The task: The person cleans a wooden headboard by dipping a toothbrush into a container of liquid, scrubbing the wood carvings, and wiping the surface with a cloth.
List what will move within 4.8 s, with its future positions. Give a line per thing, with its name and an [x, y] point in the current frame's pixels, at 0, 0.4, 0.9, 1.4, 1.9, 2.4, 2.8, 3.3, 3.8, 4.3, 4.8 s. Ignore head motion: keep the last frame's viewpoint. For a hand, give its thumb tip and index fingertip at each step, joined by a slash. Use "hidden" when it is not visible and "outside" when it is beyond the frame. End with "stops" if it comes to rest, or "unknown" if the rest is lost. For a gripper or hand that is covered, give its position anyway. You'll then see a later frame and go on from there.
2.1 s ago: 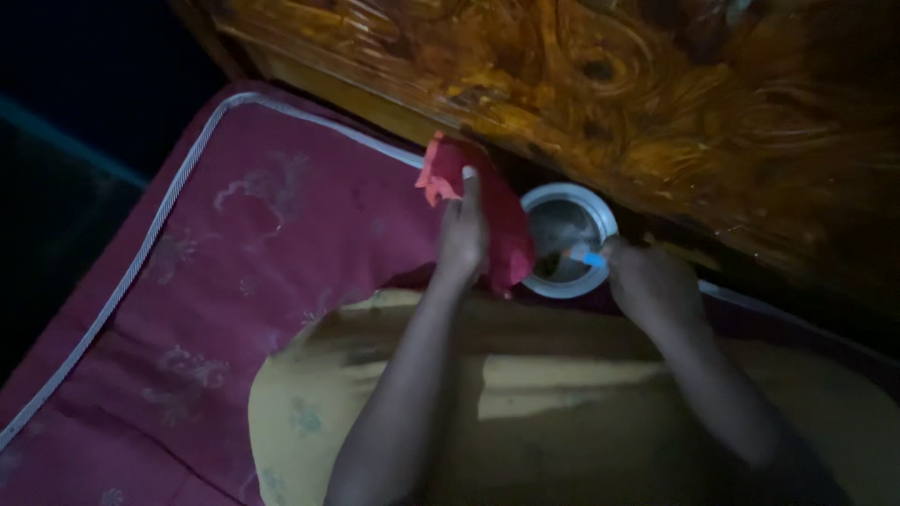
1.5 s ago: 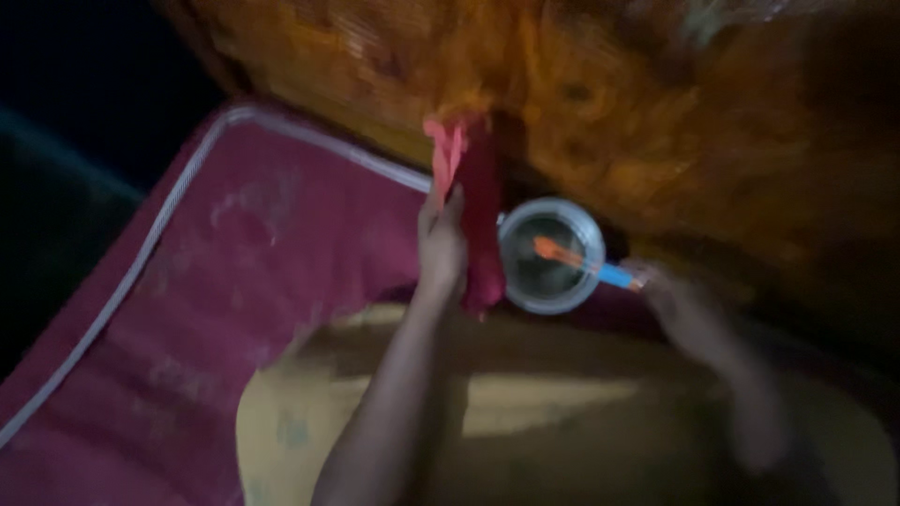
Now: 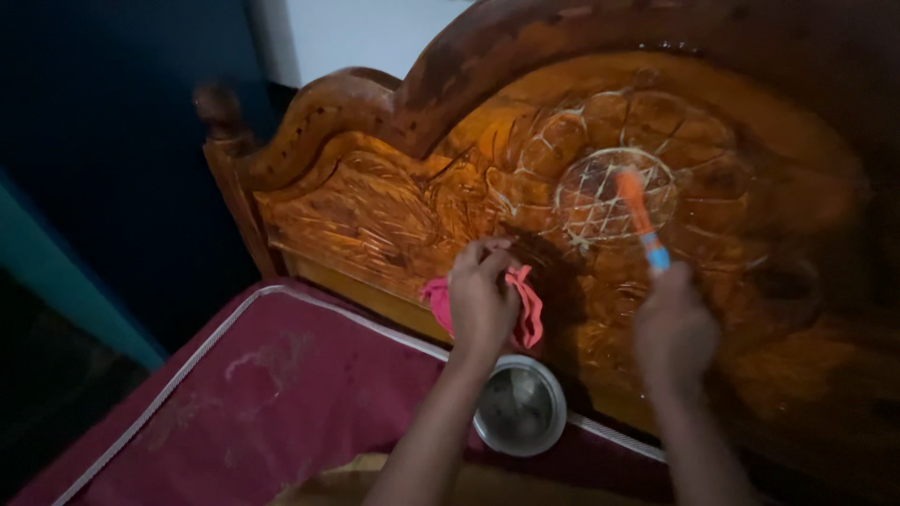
orange and blue toothbrush: [650, 242] [630, 249] [646, 256] [682, 273] [626, 214] [646, 285] [563, 391] [533, 401] stops
red cloth with orange trim: [492, 302] [518, 318] [520, 304] [494, 370] [483, 353] [456, 346] [458, 344] [507, 370] [694, 232] [620, 198] [693, 258]
left hand: [501, 280]/[510, 266] [496, 279]/[497, 260] [500, 269]/[491, 263] [475, 309]/[478, 309] [454, 308]/[461, 300] [415, 286]/[429, 293] [420, 291]/[432, 287] [467, 306]/[484, 303] [466, 320]/[451, 310] [460, 321]/[437, 312] [443, 319]/[416, 309]
right hand: [658, 275]/[665, 282] [629, 287]/[635, 292] [636, 300]/[642, 304] [670, 318]/[677, 321] [623, 263]/[629, 265] [652, 326]/[658, 329] [595, 408]/[600, 409] [587, 370]/[569, 360] [629, 273]/[646, 282] [544, 255]/[602, 256] [603, 293]/[649, 317]

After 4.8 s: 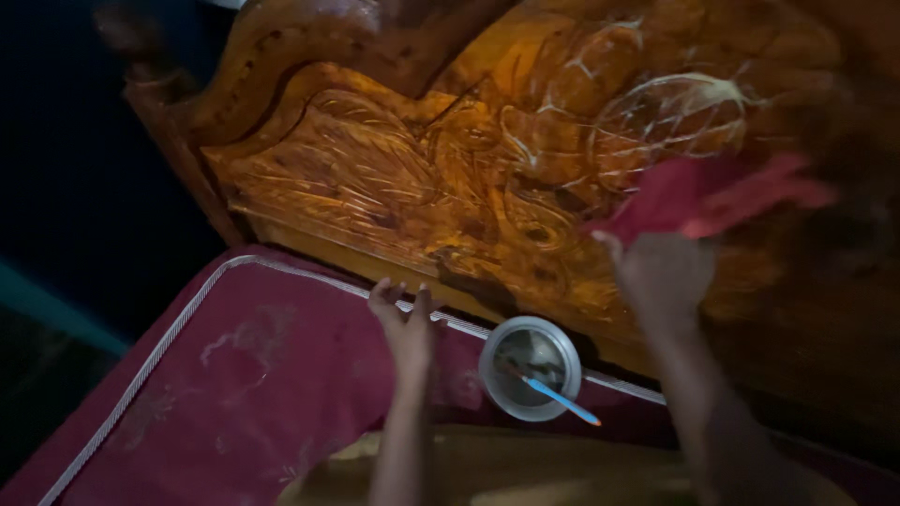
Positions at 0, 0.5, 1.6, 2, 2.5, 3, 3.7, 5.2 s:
red cloth with orange trim: [703, 197] [640, 64] [666, 229] [549, 310] [571, 323] [613, 284] [630, 179] [621, 178]
left hand: [423, 290]/[389, 279] [431, 284]/[394, 274] [434, 283]/[396, 274] [473, 272]/[472, 266] [506, 291]/[531, 290] [483, 279]/[476, 255] [461, 279]/[433, 259] [454, 279]/[422, 260]
right hand: [601, 243]/[650, 265] [579, 142]/[612, 128] [624, 236]/[645, 221] [614, 282]/[593, 260] [653, 297]/[638, 275] [666, 274]/[651, 296] [679, 113]/[691, 118] [675, 110]/[687, 99]

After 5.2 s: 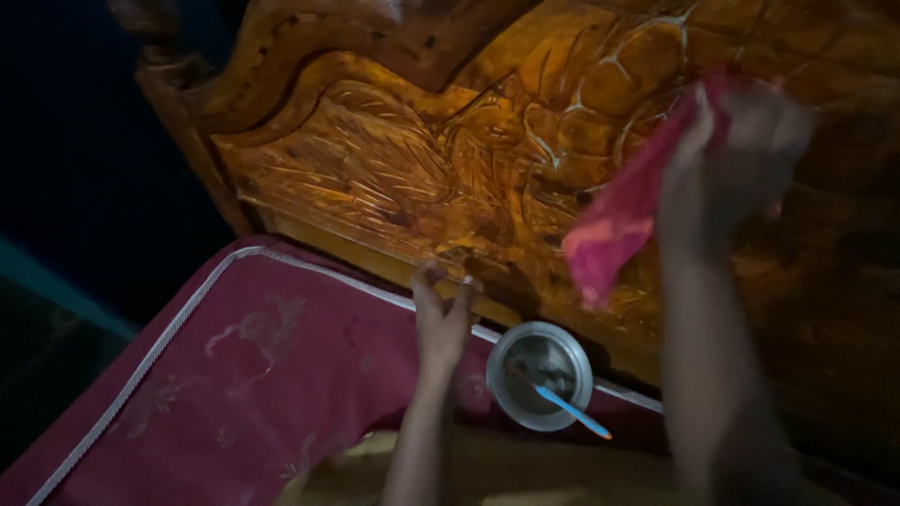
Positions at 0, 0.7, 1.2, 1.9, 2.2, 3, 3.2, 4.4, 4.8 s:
red cloth with orange trim: [647, 186] [695, 120] [695, 202] [668, 220] [744, 160] [573, 171] [524, 154] [617, 98] [678, 92]
right hand: [708, 118]/[721, 106] [614, 119]/[729, 76] [620, 179]/[736, 157] [621, 258]/[633, 202] [662, 171]/[772, 119] [554, 208]/[533, 159] [504, 184]/[487, 132] [603, 102]/[606, 26] [664, 121]/[671, 70]

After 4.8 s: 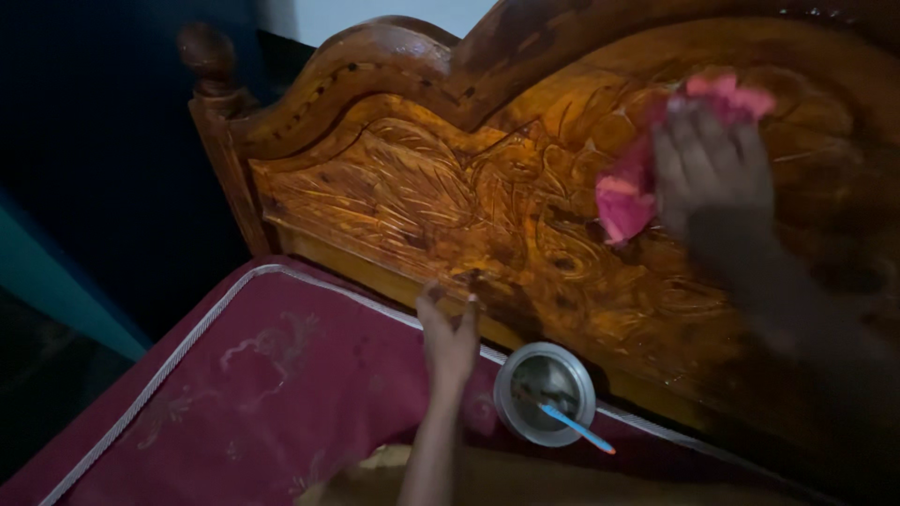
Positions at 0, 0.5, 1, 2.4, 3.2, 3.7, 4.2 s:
orange and blue toothbrush: [565, 420] [565, 420] [565, 420] [565, 420] [565, 420] [565, 420] [581, 388]
red cloth with orange trim: [668, 148] [697, 133] [697, 251] hidden [477, 375] [426, 355] [414, 366]
left hand: [471, 299]/[433, 279] [473, 299]/[436, 280] [482, 303]/[445, 287] [463, 311]/[419, 292] [439, 360]/[425, 312] [427, 351]/[407, 337] [499, 388]/[491, 357]
right hand: [657, 170]/[662, 130] [640, 169]/[680, 78] [665, 236]/[673, 265] [784, 372]/[823, 320] [519, 368]/[534, 313] [575, 413]/[593, 399] [592, 418]/[593, 421]

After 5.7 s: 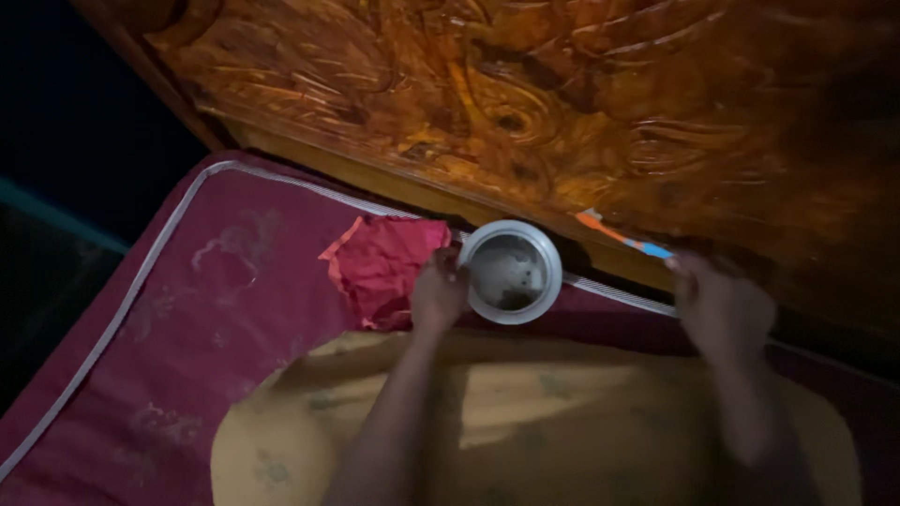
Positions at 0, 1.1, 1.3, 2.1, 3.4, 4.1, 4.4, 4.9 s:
orange and blue toothbrush: [637, 245] [608, 244] [573, 200] [528, 225] [582, 234] [611, 240] [642, 232] [654, 243]
left hand: [464, 266]/[450, 248] [457, 257]/[443, 230] [460, 257]/[430, 233] [446, 247]/[407, 230] [443, 246]/[407, 234] [438, 250]/[402, 234] stops
right hand: [680, 267]/[678, 260] [662, 263]/[665, 258] [638, 229]/[641, 228] [607, 225]/[611, 220] [664, 249]/[668, 252] [678, 256]/[687, 262] [696, 263]/[701, 265] [706, 273]/[715, 275]

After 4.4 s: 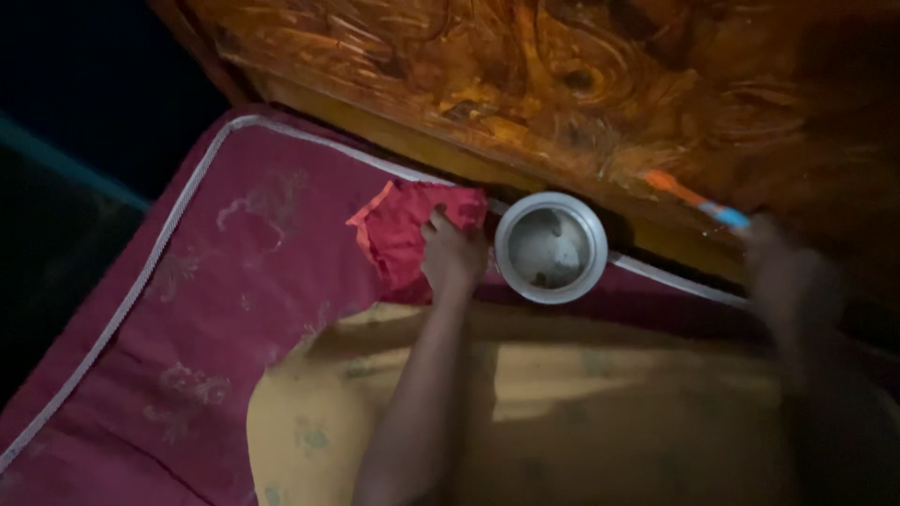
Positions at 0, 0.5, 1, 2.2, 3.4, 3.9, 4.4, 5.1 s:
orange and blue toothbrush: [709, 207] [712, 221] [691, 241] [679, 214] [714, 233] [589, 286] [723, 201] [744, 207]
left hand: [474, 225]/[437, 206] [472, 228]/[438, 211] [492, 232]/[493, 232] [505, 241]/[503, 226] [505, 238]/[507, 224] [520, 250]/[524, 224] [497, 227]/[490, 231] [488, 220]/[479, 225]
right hand: [750, 245]/[753, 247] [759, 255]/[767, 258] [728, 265]/[735, 266] [732, 242]/[721, 238] [774, 275]/[765, 257] [627, 288]/[629, 285] [763, 235]/[760, 238] [785, 231]/[792, 240]

